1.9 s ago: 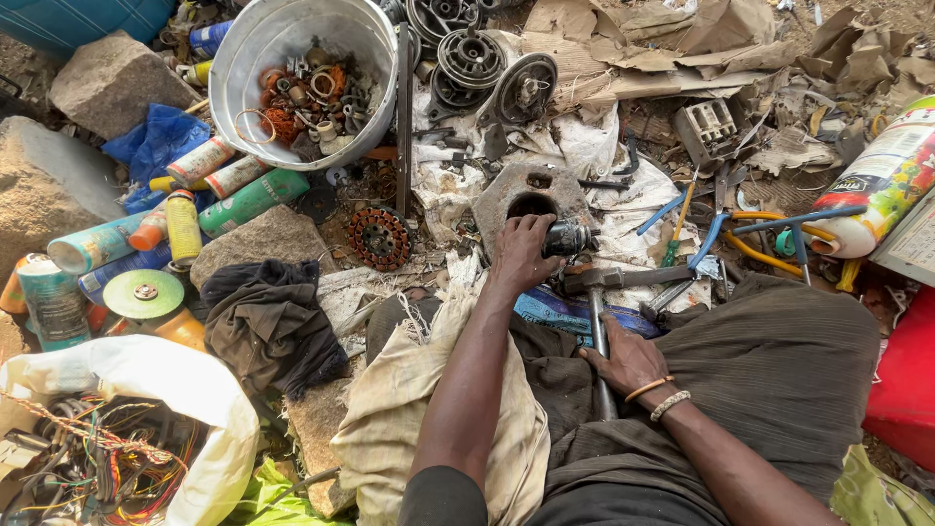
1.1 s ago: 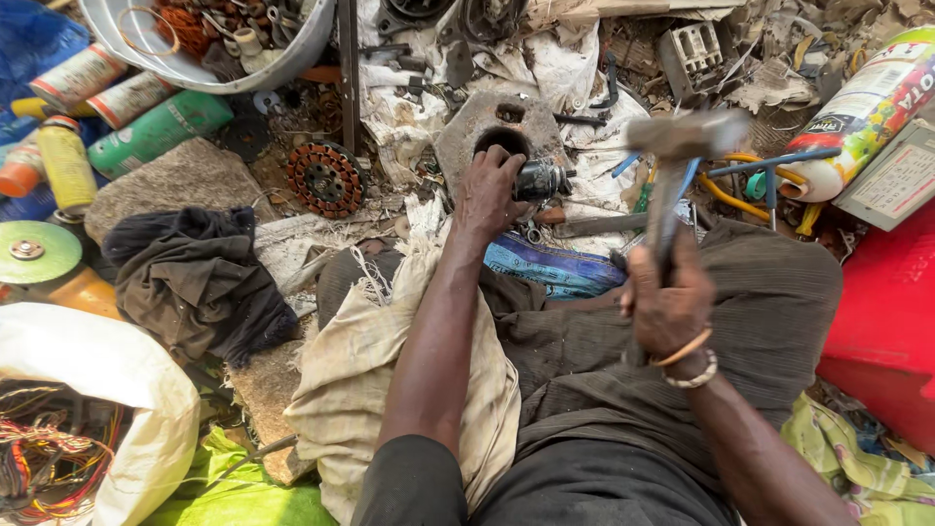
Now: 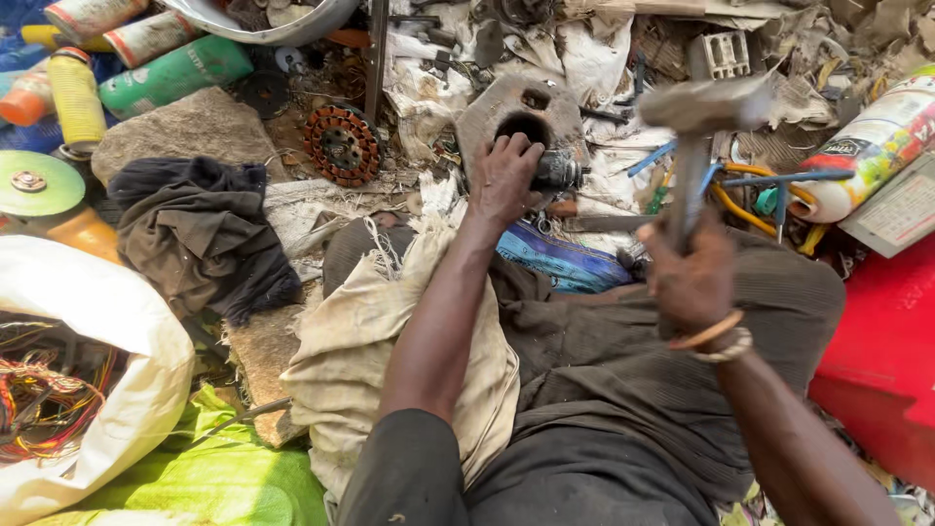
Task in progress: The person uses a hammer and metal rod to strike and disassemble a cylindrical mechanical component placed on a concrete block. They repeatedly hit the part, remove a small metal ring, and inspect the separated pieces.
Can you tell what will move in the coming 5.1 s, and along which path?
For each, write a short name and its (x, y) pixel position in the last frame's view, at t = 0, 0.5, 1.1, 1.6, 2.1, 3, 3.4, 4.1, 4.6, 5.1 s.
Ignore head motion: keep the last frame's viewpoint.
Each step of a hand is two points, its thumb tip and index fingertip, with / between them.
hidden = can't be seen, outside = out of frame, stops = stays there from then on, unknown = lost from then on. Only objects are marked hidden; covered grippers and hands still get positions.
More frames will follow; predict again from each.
steel hammer: (690, 183) (643, 220) (656, 221) (622, 224) (620, 277) (575, 306) stops
cylindrical metal motor: (552, 171) (550, 173) (551, 172) (538, 155) (553, 167) (561, 171) (554, 164) (557, 168) (552, 153) (539, 167)
yellow-handled screwdriver: (811, 238) (811, 238) (811, 238) (811, 238) (811, 238) (811, 238) (811, 238) (811, 238) (898, 262) (712, 313)
left hand: (533, 199)/(535, 148) (530, 198)/(542, 151) (533, 199)/(540, 148) (533, 184)/(530, 131) (552, 197)/(540, 147) (563, 196)/(539, 158) (562, 186)/(545, 142) (563, 191)/(560, 137) (553, 185)/(546, 125) (551, 197)/(532, 147)
right hand: (646, 234)/(662, 230) (610, 255)/(625, 251) (611, 259)/(624, 264) (593, 263)/(608, 267) (591, 309)/(605, 316) (604, 269)/(625, 279) (691, 217)/(689, 215) (802, 254)/(837, 248) (855, 278)/(864, 275) (757, 311)/(700, 310)

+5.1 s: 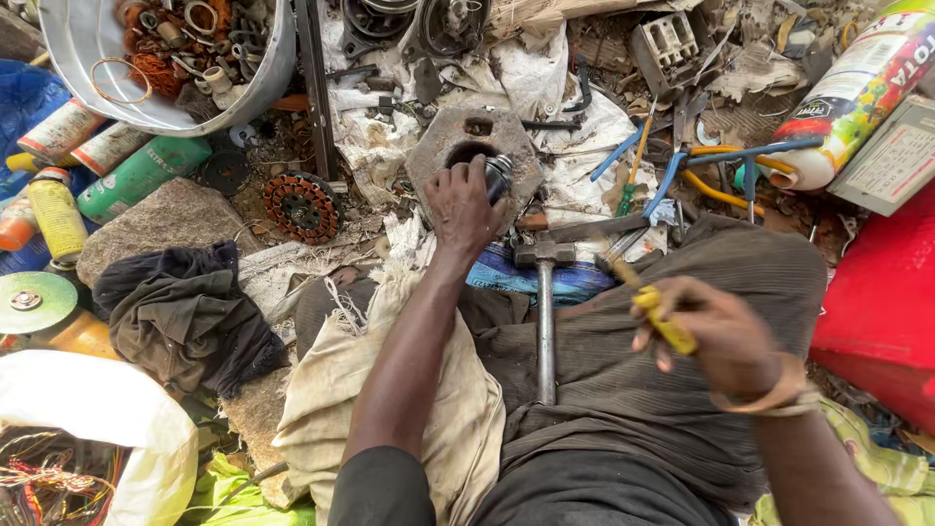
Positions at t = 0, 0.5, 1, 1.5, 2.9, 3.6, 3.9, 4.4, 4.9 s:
cylindrical metal motor: (492, 180) (481, 177) (478, 166) (482, 162) (495, 176) (494, 188) (485, 197) (439, 222) (439, 222)
flat metal chisel bar: (592, 229) (592, 229) (592, 229) (592, 229) (592, 229) (592, 229) (572, 223) (528, 194) (490, 177)
yellow-handled screwdriver: (654, 311) (593, 268) (558, 266) (558, 233) (623, 267) (664, 171) stops
left hand: (510, 206)/(482, 162) (507, 203)/(473, 158) (508, 203)/(473, 153) (502, 202)/(470, 156) (501, 212)/(482, 153) (484, 224)/(502, 171) (507, 234)/(501, 173) (515, 186)/(524, 172) (526, 199)/(525, 161)
right hand: (695, 305)/(650, 307) (593, 275)/(593, 262) (560, 272)/(563, 258) (563, 257)/(565, 230) (629, 279)/(626, 261) (615, 241)/(606, 222) (613, 238)/(614, 229) (555, 177)/(565, 180) (512, 157)/(524, 155)

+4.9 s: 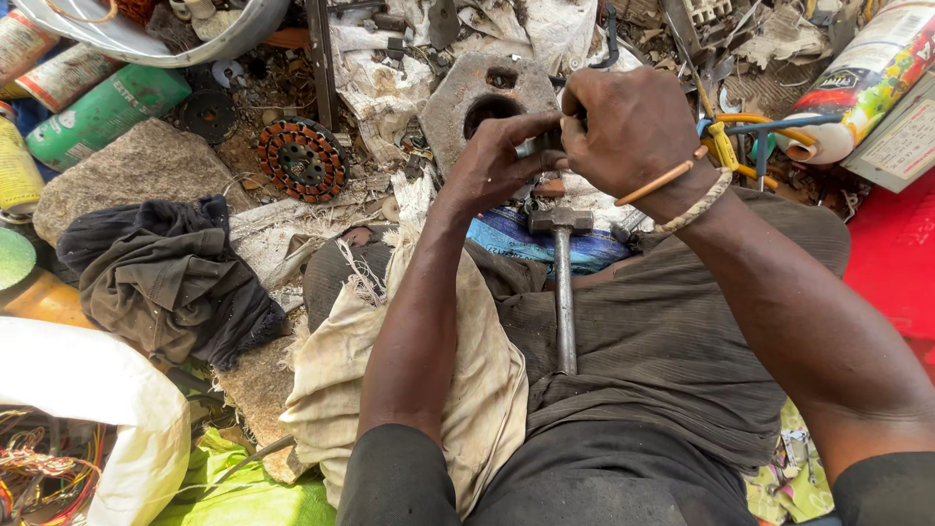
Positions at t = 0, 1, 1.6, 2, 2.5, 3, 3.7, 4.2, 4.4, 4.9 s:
steel hammer: (564, 283) (609, 255) (643, 146) (796, 90) (627, 144) (633, 159) (633, 277) (575, 310) stops
flat metal chisel bar: (555, 134) (546, 119) (521, 115) (540, 118) (535, 134) (526, 124) (495, 134) (400, 87) (412, 113) (403, 123)
small metal ring cap: hidden hidden hidden hidden hidden hidden hidden hidden (622, 200) (631, 229)
left hand: (567, 162)/(568, 119) (550, 136)/(540, 103) (552, 138)/(545, 118) (557, 136)/(537, 116) (554, 151)/(537, 129) (539, 150)/(531, 93) (524, 139)/(521, 130) (415, 104)/(396, 105) (414, 122)/(393, 117) (516, 146)/(509, 135)
right hand: (565, 113)/(578, 111) (588, 235)/(580, 244) (628, 192)/(659, 95) (719, 148)/(812, 21) (620, 190)/(629, 98) (618, 196)/(646, 90) (614, 275)/(632, 234) (639, 200)/(614, 169) (618, 214)/(620, 182) (612, 249)/(636, 198)

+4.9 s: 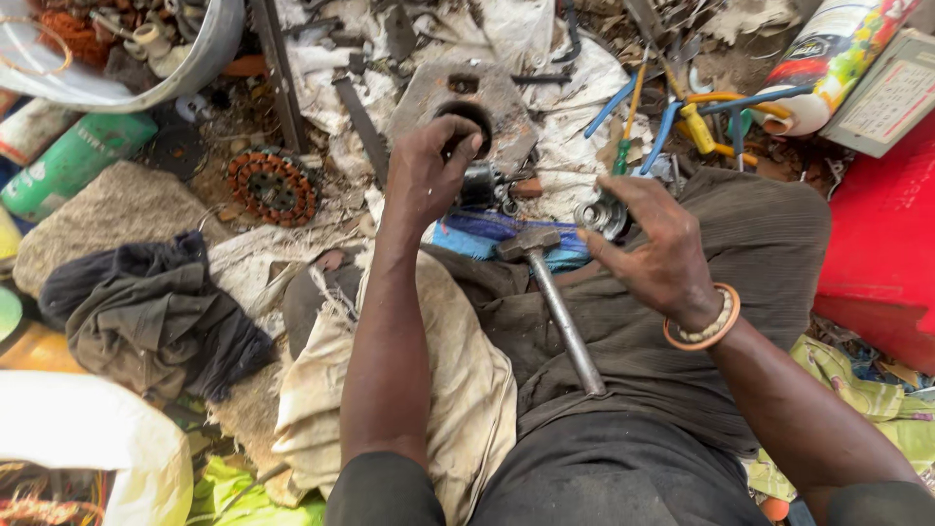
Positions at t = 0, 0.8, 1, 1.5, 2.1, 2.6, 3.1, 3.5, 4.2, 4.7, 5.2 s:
cylindrical metal motor: (476, 184) (507, 165) (514, 161) (520, 152) (509, 160) (498, 148) (506, 161) (495, 156) (471, 128) (474, 139) (474, 139)
small metal ring cap: (600, 218) (599, 147) stops
left hand: (480, 144)/(473, 133) (512, 203)/(508, 140) (521, 196)/(508, 134) (522, 188)/(505, 127) (502, 192)/(485, 128) (492, 174)/(478, 119) (500, 196)/(482, 139) (487, 194)/(476, 121) (467, 165)/(450, 107) (455, 106)/(381, 50) (169, 122)/(183, 111)
right hand: (585, 239)/(605, 185) (537, 218)/(558, 163) (513, 211)/(542, 140) (514, 184)/(532, 131) (522, 188)/(538, 185) (538, 292)/(547, 263) (538, 282)/(542, 255) (537, 284)/(549, 252) (532, 285)/(541, 256) (624, 223)/(618, 217) (563, 280)/(587, 269)

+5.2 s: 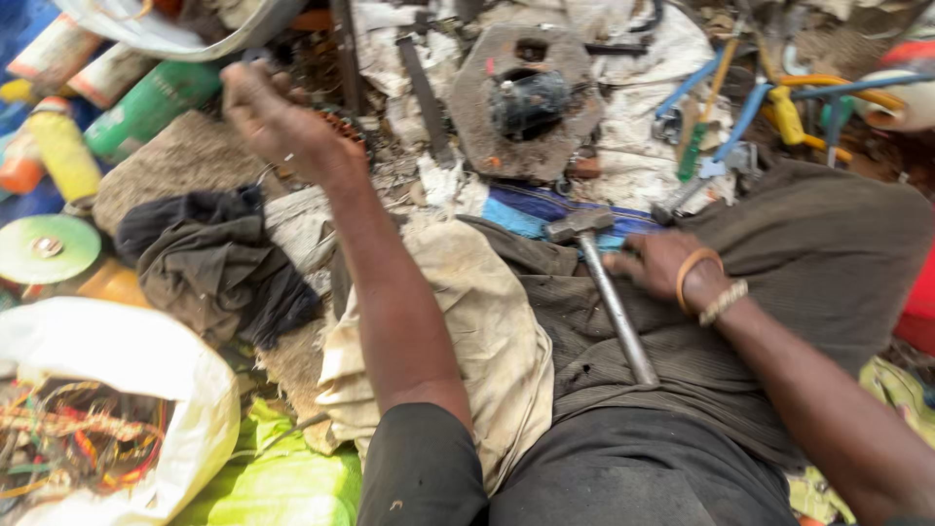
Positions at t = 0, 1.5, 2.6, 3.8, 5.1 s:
steel hammer: (606, 289) (613, 272) outside (690, 251) (674, 62)
flat metal chisel bar: (425, 99) (515, 26) (554, 45) (548, 45) (488, 60)
left hand: (239, 79)/(251, 69) (541, 57)/(525, 18) (560, 67)/(545, 36) (561, 71)/(550, 44) (506, 50)/(495, 34)
right hand: (610, 261)/(636, 252) (594, 255)/(583, 242) (626, 55)/outside (664, 244)/(694, 183) (638, 103)/outside

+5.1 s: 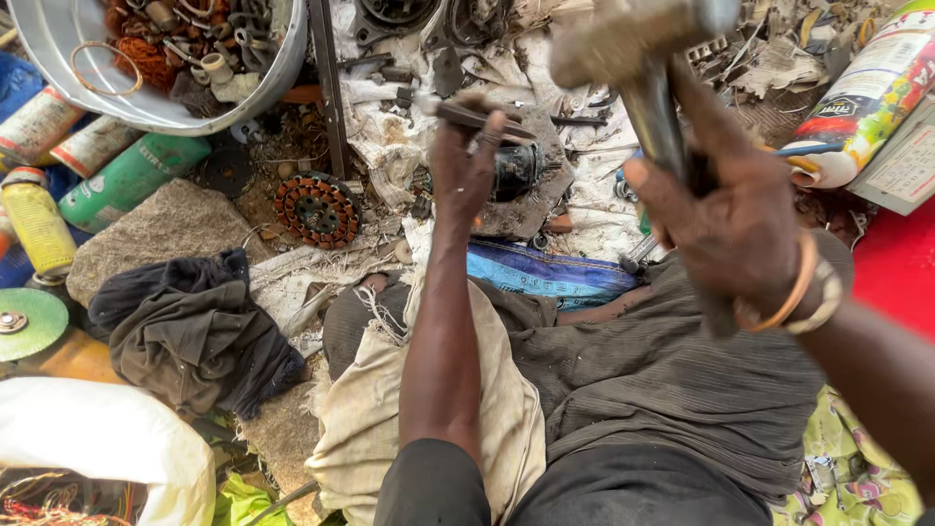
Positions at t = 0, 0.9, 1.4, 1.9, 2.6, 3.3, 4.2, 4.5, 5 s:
steel hammer: (665, 139) (603, 316) stops
cylindrical metal motor: (513, 169) (523, 159) (532, 163) (529, 164) (532, 157) hidden (540, 164) (553, 174) (545, 175)
flat metal chisel bar: (479, 121) (428, 157) stops
small dark motor end piece: hidden (547, 155) (623, 165) hidden hidden hidden hidden hidden hidden
left hand: (503, 116)/(492, 102) (509, 183)/(506, 141) (524, 190)/(515, 140) (526, 188)/(515, 131) (526, 190)/(517, 129) (522, 173)/(522, 119) (534, 191)/(532, 143) (550, 204)/(552, 150) (541, 199)/(544, 149)
right hand: (639, 172)/(664, 68) (542, 163)/(548, 151) (627, 149)/(619, 142) (640, 262)/(633, 250) (617, 274)/(607, 260) (535, 164)/(512, 148) (636, 279)/(622, 261) (617, 253)/(609, 240) (563, 189)/(560, 190)

